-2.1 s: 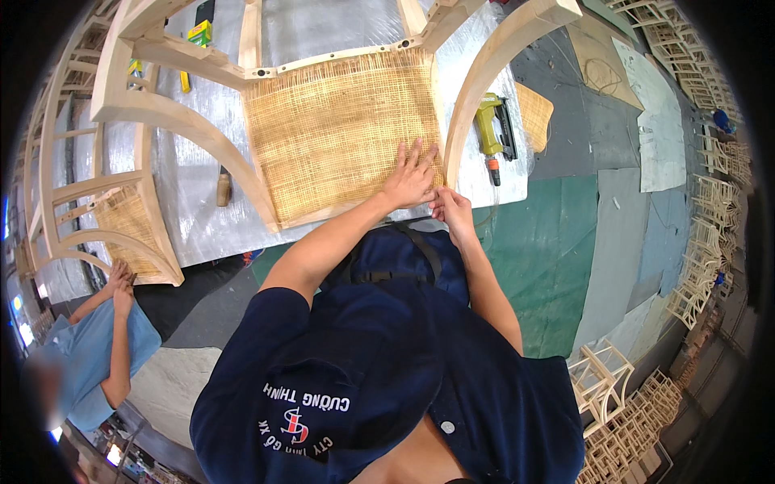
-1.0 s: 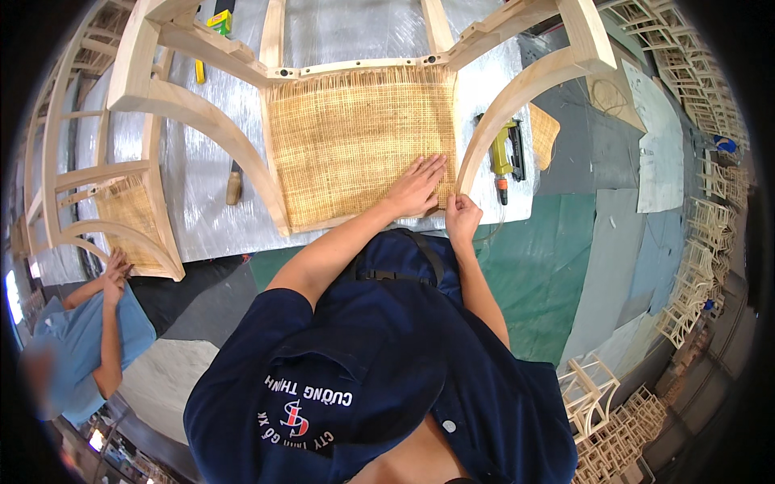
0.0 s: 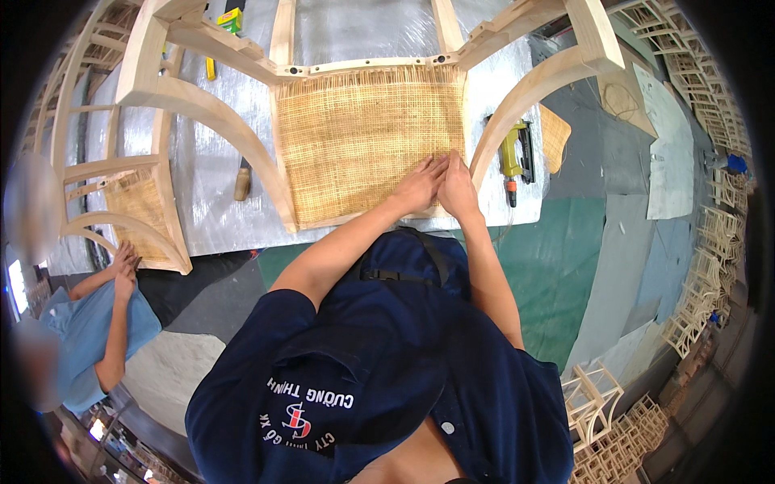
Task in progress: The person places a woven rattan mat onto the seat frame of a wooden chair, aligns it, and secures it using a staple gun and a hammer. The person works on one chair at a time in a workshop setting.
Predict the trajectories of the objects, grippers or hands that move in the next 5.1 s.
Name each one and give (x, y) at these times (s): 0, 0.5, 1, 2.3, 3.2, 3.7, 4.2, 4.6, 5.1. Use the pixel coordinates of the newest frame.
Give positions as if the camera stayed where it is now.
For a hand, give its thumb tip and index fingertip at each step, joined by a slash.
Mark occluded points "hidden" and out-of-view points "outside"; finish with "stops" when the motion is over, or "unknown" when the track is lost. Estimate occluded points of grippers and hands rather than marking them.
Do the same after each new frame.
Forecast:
left hand: (440, 190)/(454, 165) (355, 184)/(336, 152) (343, 172)/(309, 155) (323, 207)/(318, 161) (308, 188)/(317, 159) (332, 202)/(367, 189) (355, 222)/(367, 195) (357, 233)/(369, 197) (357, 230)/(368, 196)
right hand: (445, 174)/(454, 146) (451, 180)/(459, 149) (451, 178)/(460, 146) (433, 199)/(440, 151) (434, 191)/(445, 150) (434, 188)/(443, 152) (419, 200)/(415, 172) (397, 217)/(397, 188) (350, 123)/(358, 91)

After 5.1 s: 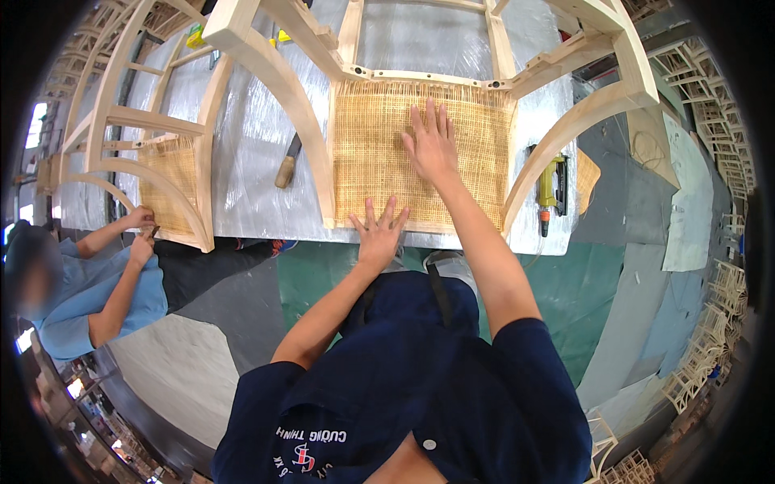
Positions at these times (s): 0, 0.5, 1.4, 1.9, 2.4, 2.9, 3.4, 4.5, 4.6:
left hand: (390, 240)/(407, 207) (390, 236)/(408, 209) (390, 239)/(409, 209) (391, 235)/(415, 211) (396, 239)/(416, 211) (397, 235)/(422, 212) stops
right hand: (403, 131)/(415, 102) (402, 128)/(414, 99) (416, 104)/(424, 89) (408, 96)/(409, 83) (407, 93)/(409, 84) (409, 97)/(413, 85) stops

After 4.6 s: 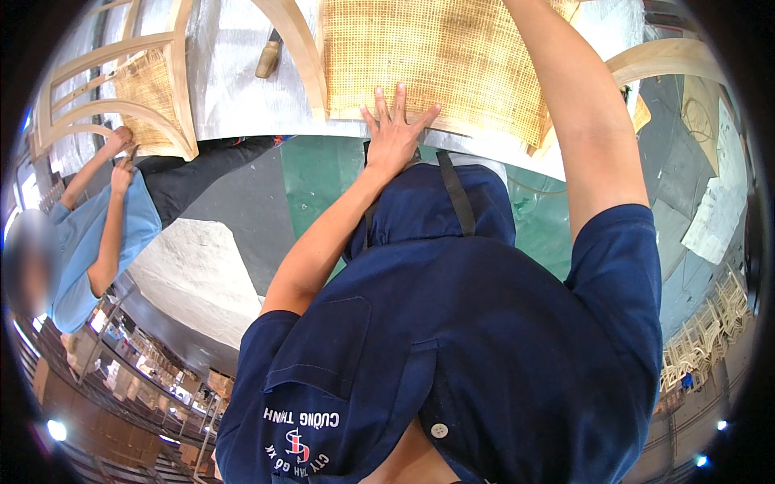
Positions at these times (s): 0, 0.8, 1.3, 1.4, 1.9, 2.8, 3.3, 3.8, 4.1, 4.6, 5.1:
woven rattan mat: (434, 48) (432, 43) (433, 44) (432, 45) (432, 43) (441, 42) (441, 41) (443, 38) (442, 39) (444, 39) (444, 33)
right hand: outside outside outside outside outside (462, 149)/(464, 113) (460, 156)/(465, 114) (459, 157)/(464, 114) (460, 141)/(460, 102) (465, 141)/(459, 101) (466, 146)/(462, 104)

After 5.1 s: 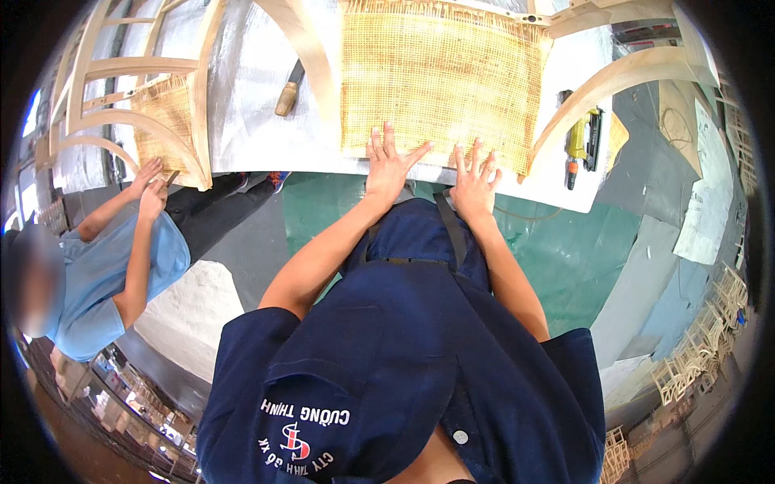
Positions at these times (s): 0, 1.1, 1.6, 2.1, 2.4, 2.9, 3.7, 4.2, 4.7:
wooden-handled chisel: (291, 90) (291, 90) (278, 110) (474, 194) (463, 185) (439, 173) stops
left hand: (395, 158)/(432, 137) (436, 163)/(434, 140) (435, 161)/(441, 137) (425, 176)/(438, 139) (418, 179)/(436, 142) (419, 170)/(423, 151) (443, 103)/(453, 81) (494, 31)/(492, 4) (494, 26)/(476, 20)
right hand: (463, 186)/(458, 148) (387, 156)/(388, 120) (272, 141)/(272, 130) (455, 212)/(483, 196) (454, 197)/(472, 183) (431, 188)/(450, 173) (427, 188)/(443, 177) (422, 190)/(439, 180) (421, 190)/(438, 182)

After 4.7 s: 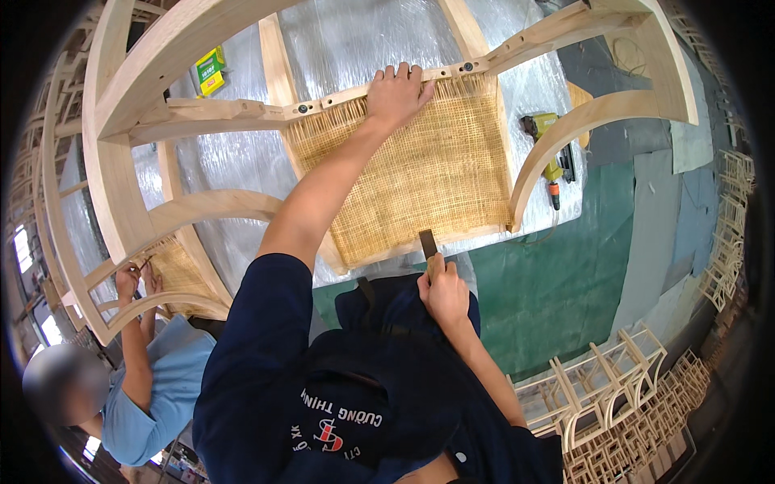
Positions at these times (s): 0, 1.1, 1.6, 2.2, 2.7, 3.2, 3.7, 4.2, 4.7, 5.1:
wooden-handled chisel: (432, 255) (432, 254) (425, 246) (428, 255) (438, 253) (437, 247) (554, 257) (524, 163) stops
yellow-green pneumatic staple gun: (552, 155) (552, 155) (552, 155) (552, 155) (552, 155) (552, 155) (552, 155) (549, 147) (585, 275) (461, 272)
left hand: (432, 84)/(412, 79) (431, 72)/(408, 79) (428, 75)/(407, 80) (429, 71)/(409, 77) (426, 70)/(409, 75) (423, 69)/(408, 73) stops
right hand: (425, 275)/(437, 263) (426, 275)/(438, 259) (418, 263)/(428, 251) (423, 274)/(430, 255) (429, 272)/(438, 251) (428, 261)/(437, 252) (533, 259)/(542, 256) (530, 143)/(543, 139) (576, 260)/(587, 255) (448, 278)/(468, 250)

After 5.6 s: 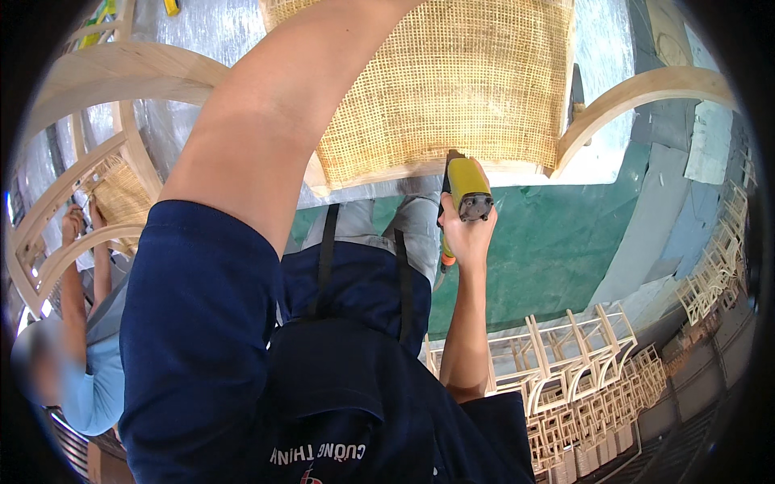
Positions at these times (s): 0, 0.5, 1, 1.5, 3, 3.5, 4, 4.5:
yellow-green pneumatic staple gun: (464, 194) (462, 190) (455, 185) (447, 183) (599, 98) stops
left hand: outside outside outside outside outside outside (441, 141)/(435, 109) (371, 106)/(324, 82)
right hand: (448, 199)/(468, 167) (445, 197)/(463, 164) (438, 193)/(461, 156) (431, 194)/(455, 157) (563, 195)/(570, 174) (554, 210)/(558, 197) (531, 161)/(528, 141) (509, 107)/(540, 84)

